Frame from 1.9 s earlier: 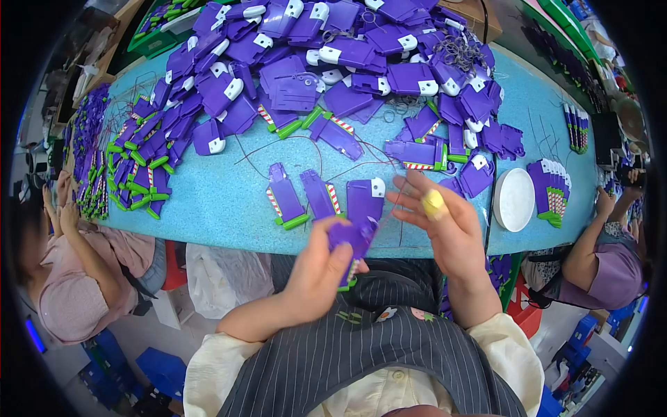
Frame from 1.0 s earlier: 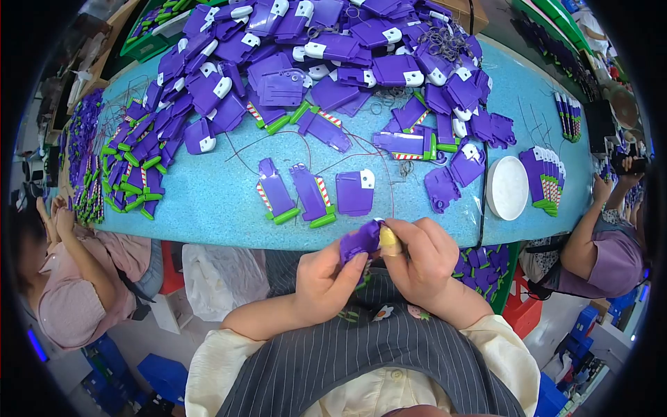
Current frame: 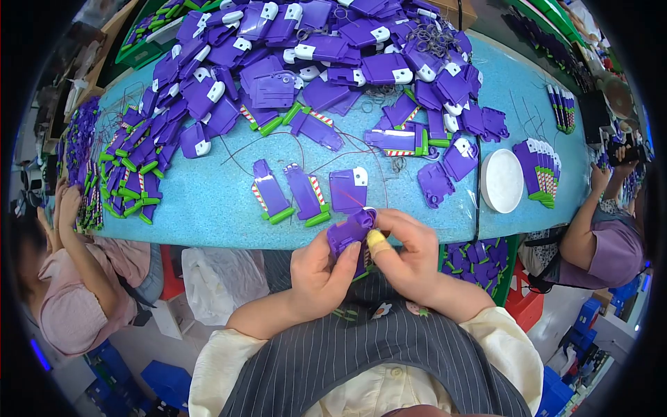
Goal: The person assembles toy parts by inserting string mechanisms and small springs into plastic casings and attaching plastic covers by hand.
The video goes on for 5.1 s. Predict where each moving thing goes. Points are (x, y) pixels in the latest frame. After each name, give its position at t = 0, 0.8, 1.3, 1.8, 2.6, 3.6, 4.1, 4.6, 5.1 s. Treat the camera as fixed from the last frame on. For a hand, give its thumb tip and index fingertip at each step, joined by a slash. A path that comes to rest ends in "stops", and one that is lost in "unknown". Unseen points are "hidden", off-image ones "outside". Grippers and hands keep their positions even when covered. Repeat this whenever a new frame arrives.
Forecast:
purple casing half (1): (350, 231) (353, 248) (339, 237) (318, 226) (371, 234) (391, 236) (385, 276) (337, 256) (360, 261)
purple toy blade with green end and string (1): (359, 263) (349, 282) (348, 274) (330, 262) (386, 268) (385, 277) (371, 302) (340, 301) (359, 295)
purple cover with white corner (1): (348, 189) (348, 189) (348, 189) (348, 189) (348, 189) (348, 189) (348, 189) (387, 195) (369, 259)
tangled bunch of metal springs: (375, 98) (369, 84) (446, 126) (431, 121) (409, 115) stops
left hand: (353, 247)/(354, 225) (352, 266)/(364, 242) (343, 256)/(351, 231) (323, 244)/(331, 220) (372, 258)/(382, 225) (386, 261)/(400, 230) (375, 292)/(395, 274) (337, 286)/(344, 249) (363, 284)/(369, 251)
right hand: (379, 238)/(370, 216) (381, 91)/(389, 88) (469, 133)/(468, 125) (358, 134)/(361, 128) (496, 231)/(495, 232) (424, 246)/(423, 237) (414, 268)/(418, 257) (379, 211)/(391, 193) (373, 260)/(365, 236)

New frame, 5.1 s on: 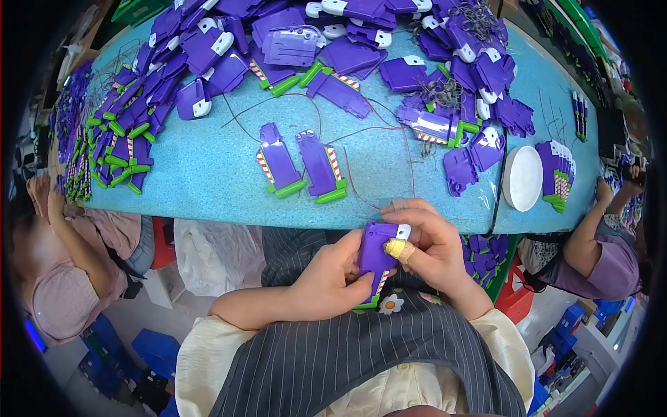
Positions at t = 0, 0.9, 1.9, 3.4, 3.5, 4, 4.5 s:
purple casing half (1): (377, 248) (390, 257) (417, 239) hidden hidden hidden hidden
purple cover with white corner (1): (384, 245) (390, 248) (414, 231) hidden hidden hidden hidden
purple casing half (2): hidden hidden hidden (270, 177) (258, 168) (329, 176) (349, 207)
purple toy blade with green end and string (2): (321, 167) (321, 167) (321, 167) (321, 167) (321, 167) (333, 228) (354, 255)
left hand: (378, 274)/(388, 238) (391, 265)/(401, 248) (419, 251)/(418, 216) (267, 183)/(278, 171) (247, 164)/(260, 160) (314, 183)/(333, 163) (350, 218)/(360, 198)
right hand: (392, 249)/(385, 222) (403, 270)/(418, 255) (420, 252)/(422, 232) (363, 217)/(384, 153) (347, 218)/(344, 161) (364, 260)/(361, 237) (407, 186)/(400, 163)

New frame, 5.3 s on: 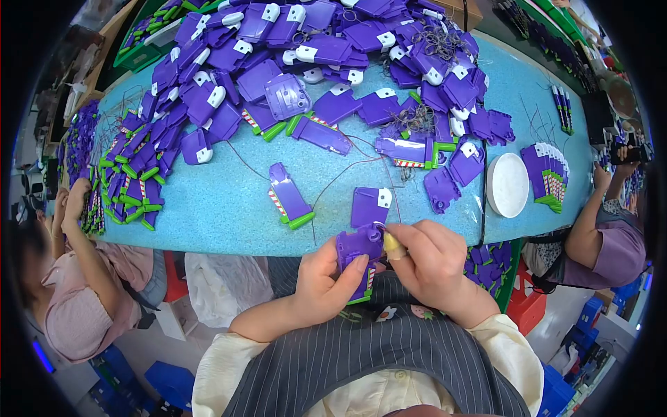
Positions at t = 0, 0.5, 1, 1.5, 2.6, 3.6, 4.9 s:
purple casing half (2): (360, 246) (365, 247) (360, 256) (363, 229) (343, 213) (394, 210) (394, 255)
purple toy blade with green end and string (2): (361, 281) (360, 288) (360, 295) (376, 273) (358, 256) (398, 258) (386, 291)
tangled bunch of metal springs: (414, 120) (414, 120) (414, 120) (414, 120) (475, 78) (445, 128) (445, 128)
left hand: (363, 260)/(370, 237) (356, 261)/(361, 234) (364, 272)/(371, 251) (370, 254)/(369, 222) (349, 234)/(351, 207) (396, 238)/(404, 205) (389, 277)/(403, 248)
right hand: (390, 249)/(395, 227) (381, 237)/(383, 211) (418, 200)/(434, 166) (381, 241)/(382, 216) (509, 95)/(502, 83) (443, 254)/(441, 242) (431, 264)/(427, 255)

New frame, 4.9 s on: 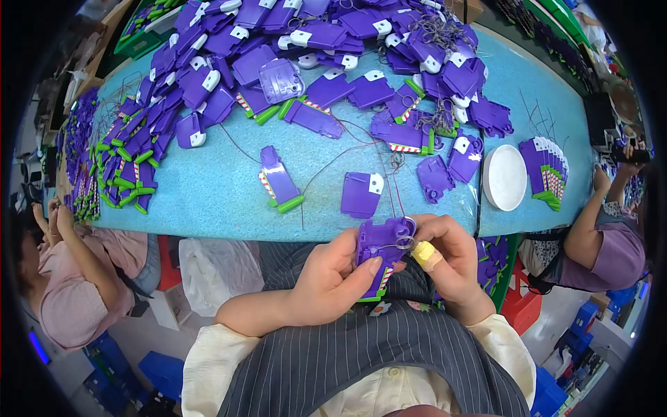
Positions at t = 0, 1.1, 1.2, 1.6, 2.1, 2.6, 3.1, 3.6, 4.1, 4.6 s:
purple casing half (2): (382, 240) (336, 242) (339, 238) (341, 236) (354, 259) (366, 254) (360, 241) (348, 226) (341, 218) (397, 249)
purple toy blade with green end and string (2): (375, 279) (343, 284) (344, 279) (343, 279) (350, 295) (358, 286) (368, 266) (378, 247) (367, 236) (478, 204)
purple cover with white corner (2): (362, 194) (380, 293) (374, 288) (388, 255) (361, 253) (371, 250) (364, 236) (350, 222) (342, 214) (398, 244)
left hand: (377, 263)/(392, 234) (341, 269)/(345, 233) (342, 266)/(346, 230) (342, 265)/(348, 224) (361, 279)/(367, 241) (359, 272)/(365, 242) (360, 242)/(366, 226) (350, 235)/(353, 217) (337, 221)/(342, 208) (388, 263)/(389, 230)
right hand: (422, 252)/(417, 241) (382, 295)/(393, 281) (380, 291)/(387, 279) (390, 260)/(394, 238) (366, 258)/(361, 226) (389, 251)/(391, 238) (376, 252)/(383, 232) (389, 263)/(394, 255) (375, 250)/(378, 242) (400, 261)/(394, 241)

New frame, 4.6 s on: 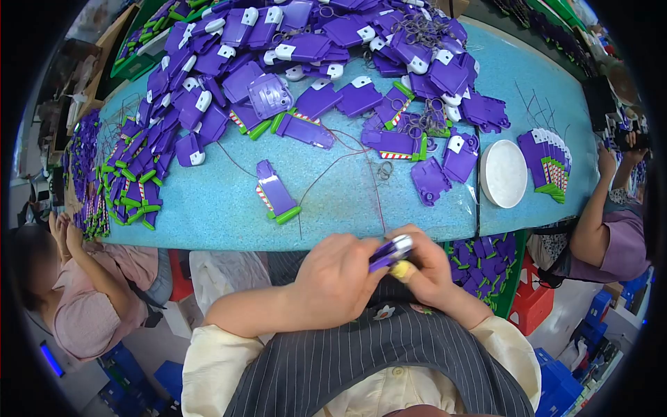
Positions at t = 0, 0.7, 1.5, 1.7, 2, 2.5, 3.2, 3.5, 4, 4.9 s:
purple casing half (2): (390, 255) (547, 147) hidden hidden hidden hidden hidden hidden hidden hidden
purple toy blade with green end and string (2): (474, 204) (555, 169) hidden hidden hidden hidden hidden hidden hidden hidden
purple cover with white corner (2): (391, 250) (547, 144) hidden hidden hidden hidden hidden hidden hidden hidden
purple casing half (3): hidden hidden (310, 228) (259, 216) (225, 213) (306, 231) (369, 266) (314, 240) (323, 245) (331, 243)
purple toy blade with green end and string (3): (275, 193) (275, 193) (275, 193) (275, 193) (273, 191) (306, 271) (343, 304) (328, 275) hidden hidden
purple cover with white corner (3): (359, 96) (359, 81) (325, 224) (338, 203) (343, 195) stops
left hand: (380, 270)/(377, 238) (341, 108)/(352, 84) (303, 245)/(306, 220) (246, 225)/(244, 210) (221, 223)/(236, 210) (301, 237)/(319, 224) (364, 276)/(377, 265) (318, 257)/(325, 232) (327, 261)/(326, 233) (335, 253)/(326, 228)
right hand: (394, 267)/(388, 247) (545, 162)/(558, 157) (316, 250)/(323, 202) (321, 235)/(329, 182) (291, 236)/(275, 212) (387, 236)/(366, 209) (368, 185)/(354, 171) (358, 251)/(357, 231) (352, 246)/(351, 220) (357, 246)/(340, 220)

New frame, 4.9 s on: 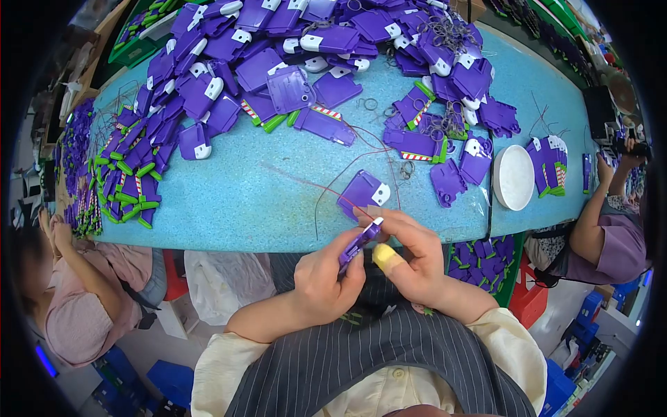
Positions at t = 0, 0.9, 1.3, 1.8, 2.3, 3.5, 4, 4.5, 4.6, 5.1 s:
purple casing half (3): (359, 245) (324, 223) (347, 240) (374, 234) (400, 247) (341, 278) (377, 270) (387, 266) (393, 274) (380, 264)
purple toy blade with green end and string (3): hidden (347, 263) (366, 279) (386, 270) (402, 290) (356, 315) (372, 306) (380, 301) (385, 306) (385, 281)
purple cover with white corner (3): (364, 195) (364, 195) (364, 195) (364, 195) (364, 195) (363, 194) (384, 266) (392, 261) (396, 269) (381, 257)
left hand: (360, 255)/(354, 229) (331, 243)/(334, 211) (350, 260)/(355, 227) (373, 256)/(383, 223) (396, 273)/(407, 237) (343, 303)/(360, 270) (375, 295)/(387, 256) (384, 278)/(391, 259) (389, 286)/(394, 267) (378, 272)/(380, 251)
right hand: (385, 248)/(369, 221) (404, 132)/(423, 124) (487, 138)/(490, 132) (535, 187)/(538, 183) (473, 254)/(474, 244) (374, 208)/(391, 187) (398, 265)/(389, 245) (404, 258)/(405, 239) (412, 270)/(413, 257) (396, 271)/(407, 241)

